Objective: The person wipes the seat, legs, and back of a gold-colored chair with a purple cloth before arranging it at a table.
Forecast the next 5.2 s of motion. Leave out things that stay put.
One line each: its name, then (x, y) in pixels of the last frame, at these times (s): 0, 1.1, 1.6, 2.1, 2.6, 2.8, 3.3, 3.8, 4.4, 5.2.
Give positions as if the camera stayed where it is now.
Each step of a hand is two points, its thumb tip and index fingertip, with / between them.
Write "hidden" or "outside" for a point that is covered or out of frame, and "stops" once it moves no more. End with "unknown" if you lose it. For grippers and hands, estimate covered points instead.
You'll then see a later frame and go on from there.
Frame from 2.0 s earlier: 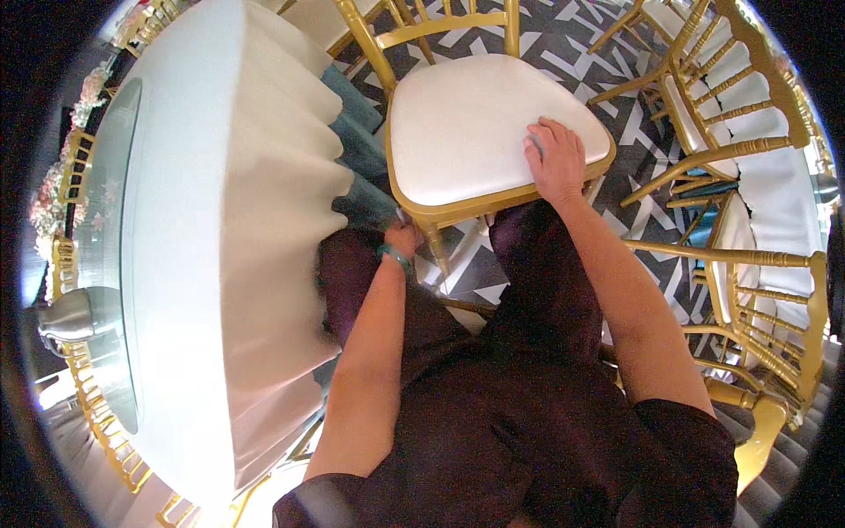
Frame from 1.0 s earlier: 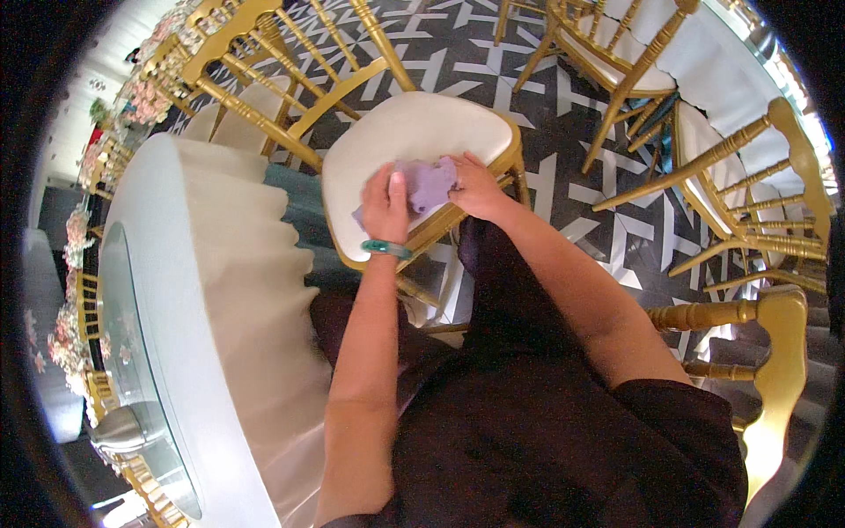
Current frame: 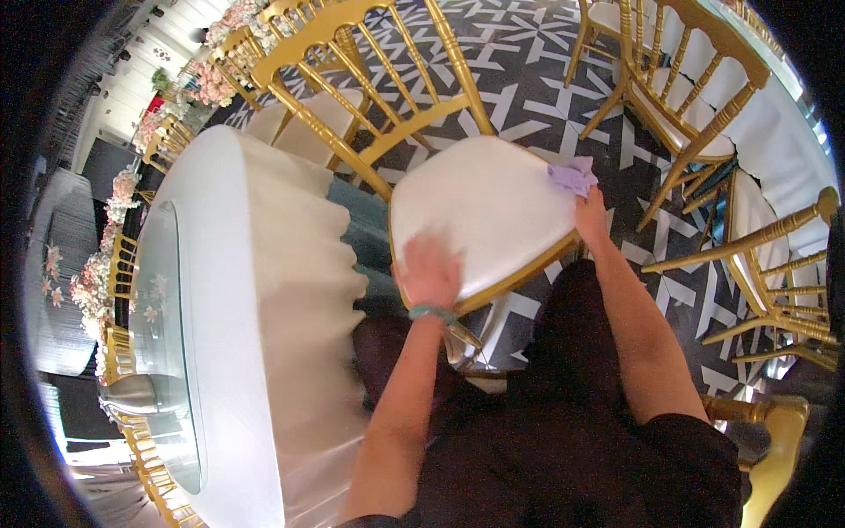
gold chair with white seat: (465, 191) (441, 186) (445, 193) (442, 184) (444, 183) (447, 180) (443, 179) (440, 182) (433, 180) (437, 188)
purple cloth: (573, 176) (537, 198) (515, 231) (514, 208) (561, 229) (519, 249) (528, 261) (531, 272) (509, 283) (495, 293)
left hand: (462, 263)/(431, 236) (354, 221)/(355, 239) (400, 223)/(389, 215) (436, 222)/(418, 203) (433, 214)/(412, 196) (430, 208)/(411, 191) (434, 200)/(415, 184) (441, 202)/(420, 185) stops
right hand: (578, 192)/(584, 180) (531, 218)/(543, 201) (504, 254)/(520, 238) (509, 229)/(523, 215) (574, 223)/(557, 220) (516, 255)/(507, 258) (512, 281)/(517, 276) (525, 284)/(523, 278) (517, 296)/(519, 274) (513, 305)/(509, 269)

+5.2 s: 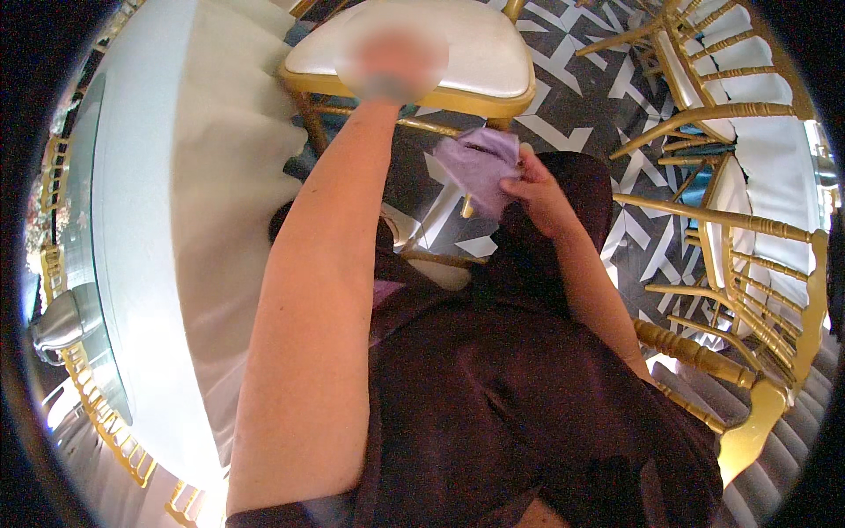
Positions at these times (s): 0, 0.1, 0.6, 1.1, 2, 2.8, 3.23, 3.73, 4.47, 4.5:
gold chair with white seat: (436, 37) (445, 36) (443, 34) (441, 36) (439, 36) (434, 37) (429, 41) (419, 45) (427, 46) (426, 45)
purple cloth: (479, 165) (481, 188) (503, 152) (492, 174) (494, 176) (472, 162) (466, 208) (483, 175) (478, 184) (478, 184)
left hand: (440, 53)/(414, 32) (444, 51)/(417, 31) (437, 52)/(412, 33) (437, 57)/(410, 38) (435, 55)/(409, 36) (437, 55)/(411, 36) (435, 58)/(410, 38) (432, 59)/(408, 39) (427, 75)/(404, 51) (426, 74)/(404, 51)
right hand: (501, 182)/(499, 143) (492, 205)/(490, 166) (516, 135)/(523, 113) (490, 154)/(502, 135) (490, 167)/(503, 156) (473, 185)/(460, 162) (464, 207)/(460, 200) (499, 150)/(485, 151) (489, 155)/(475, 160) (489, 154)/(474, 159)

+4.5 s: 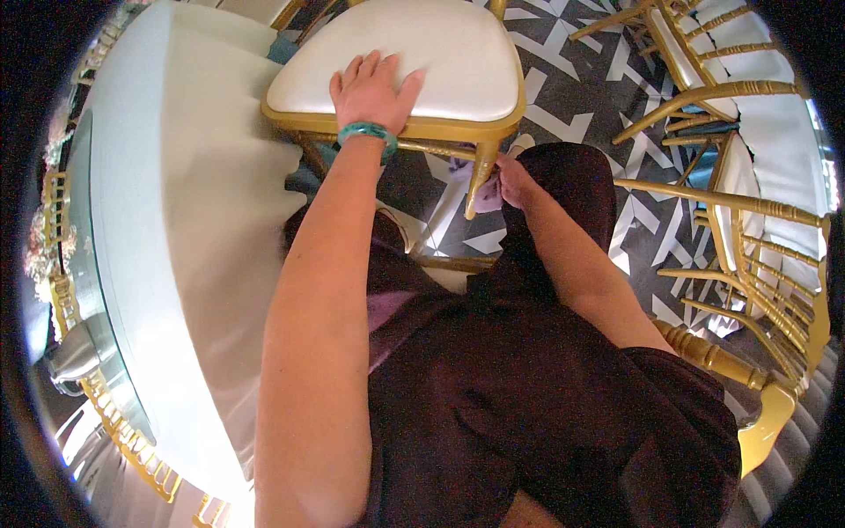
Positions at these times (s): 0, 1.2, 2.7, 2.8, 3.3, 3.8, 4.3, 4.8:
purple cloth: (481, 182) (470, 164) (473, 170) (471, 174) (468, 167) (464, 161) (461, 156) (460, 150)
left hand: (416, 77)/(390, 54) (377, 78)/(365, 56) (378, 89)/(363, 66) (378, 89)/(363, 66) (375, 99)/(362, 74) (376, 100)/(363, 75) (381, 74)/(365, 60) (392, 59)/(369, 43)
right hand: (489, 152)/(475, 157) (469, 170)/(457, 148) (471, 146)/(466, 135) (465, 155)/(457, 143) (475, 120)/(464, 118) (455, 147)/(444, 141) (448, 147)/(439, 145) (444, 147)/(445, 137)

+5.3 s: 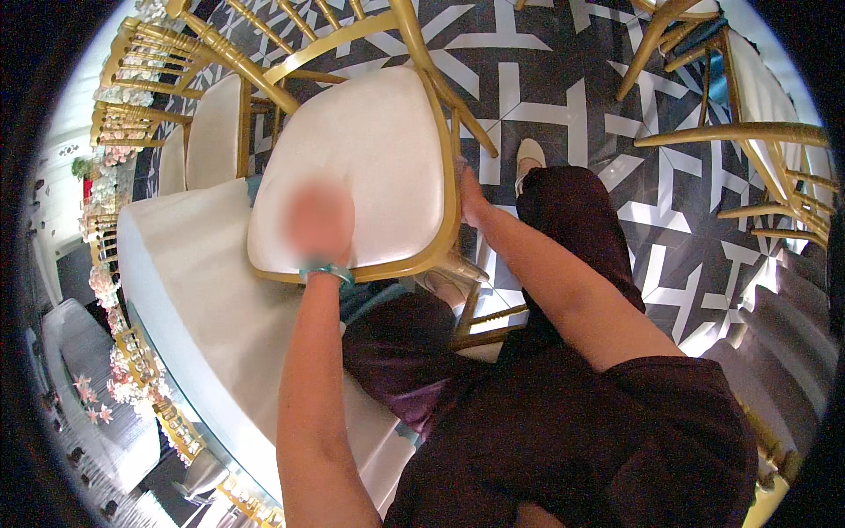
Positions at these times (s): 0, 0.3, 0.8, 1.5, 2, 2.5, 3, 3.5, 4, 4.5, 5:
gold chair with white seat: (359, 148) (364, 148) (362, 160) (354, 157) (350, 166) (348, 172) (350, 167) (353, 167) (348, 180) (339, 190) (343, 198)
purple cloth: (461, 166) (464, 134) (460, 114) (466, 206) hidden hidden hidden hidden (477, 259) (476, 260) (472, 266)
left hand: (339, 191)/(315, 182) (340, 198)/(317, 184) (343, 207)/(319, 191) (345, 194)/(321, 183) (347, 191)/(322, 180) (347, 202)/(321, 191) (353, 203)/(326, 190) (352, 208)/(325, 194) (356, 207)/(327, 194) (354, 199)/(326, 186) (355, 209)/(324, 195)
right hand: (459, 162)/(438, 166) (448, 133)/(444, 136) (448, 117)/(452, 117) (457, 197)/(440, 196) (453, 186)/(438, 182) (448, 194)/(439, 187) (452, 191)/(441, 188) (448, 174)/(454, 164) (459, 246)/(455, 240) (470, 255)/(455, 242) (462, 259)/(446, 244)

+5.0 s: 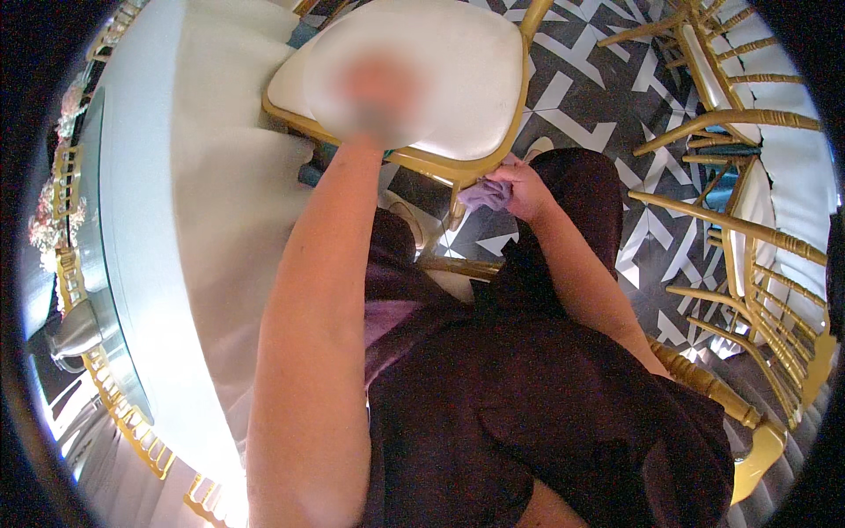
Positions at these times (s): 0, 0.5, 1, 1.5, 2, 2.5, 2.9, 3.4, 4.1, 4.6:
gold chair with white seat: (416, 66) (414, 68) (417, 73) (414, 78) (414, 77) (409, 82) (406, 79) (410, 73) (413, 74) (405, 76)
purple cloth: (487, 191) (481, 198) (487, 212) (485, 216) (471, 207) (479, 223) (484, 203) (479, 206) (480, 200) (499, 187)
left hand: (423, 79)/(398, 55) (426, 76)/(399, 52) (428, 78)/(401, 55) (426, 78)/(401, 53) (427, 74)/(403, 50) (426, 85)/(401, 61) (417, 81)/(395, 60) (422, 81)/(398, 58) (428, 80)/(403, 58) (411, 100)/(389, 78)
right hand: (485, 179)/(473, 161) (479, 197)/(473, 175) (478, 214)/(475, 194) (478, 223)/(471, 212) (470, 208)/(461, 200) (466, 225)/(464, 223) (483, 193)/(481, 182) (464, 205)/(460, 196) (458, 194)/(457, 193) (509, 153)/(486, 146)

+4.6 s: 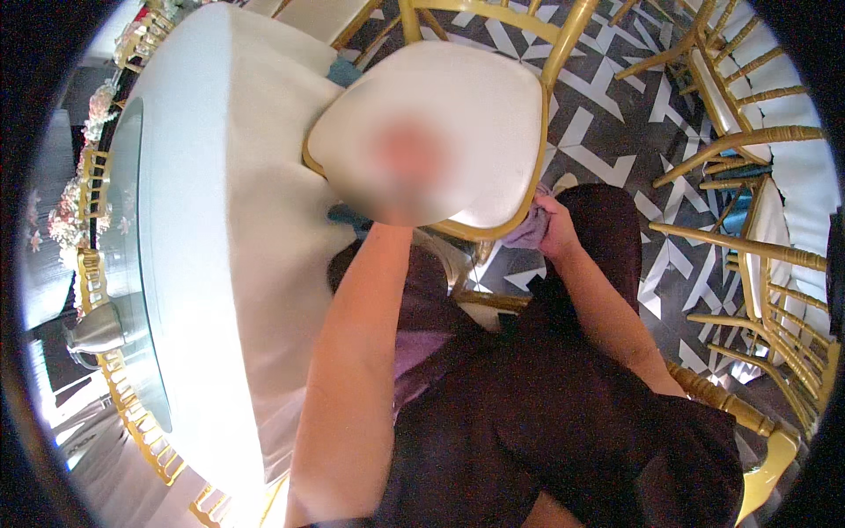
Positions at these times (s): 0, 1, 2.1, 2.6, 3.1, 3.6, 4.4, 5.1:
gold chair with white seat: (438, 119) (424, 124) (442, 122) (433, 121) (430, 106) (461, 123) (503, 132) (445, 162)
purple cloth: (527, 224) (511, 219) (521, 209) (541, 120) outside (674, 30) (723, 166) (639, 226)
left hand: (445, 143)/(423, 121) (415, 194)/(399, 171) (440, 168)/(416, 146) (444, 167)/(420, 145) (420, 181)/(380, 168) (404, 209)/(405, 208) (681, 210)/(662, 152) (582, 257)/(568, 225)
right hand: (535, 192)/(514, 186) (507, 189)/(499, 186) (531, 177)/(521, 192) (543, 107)/(538, 108) unknown

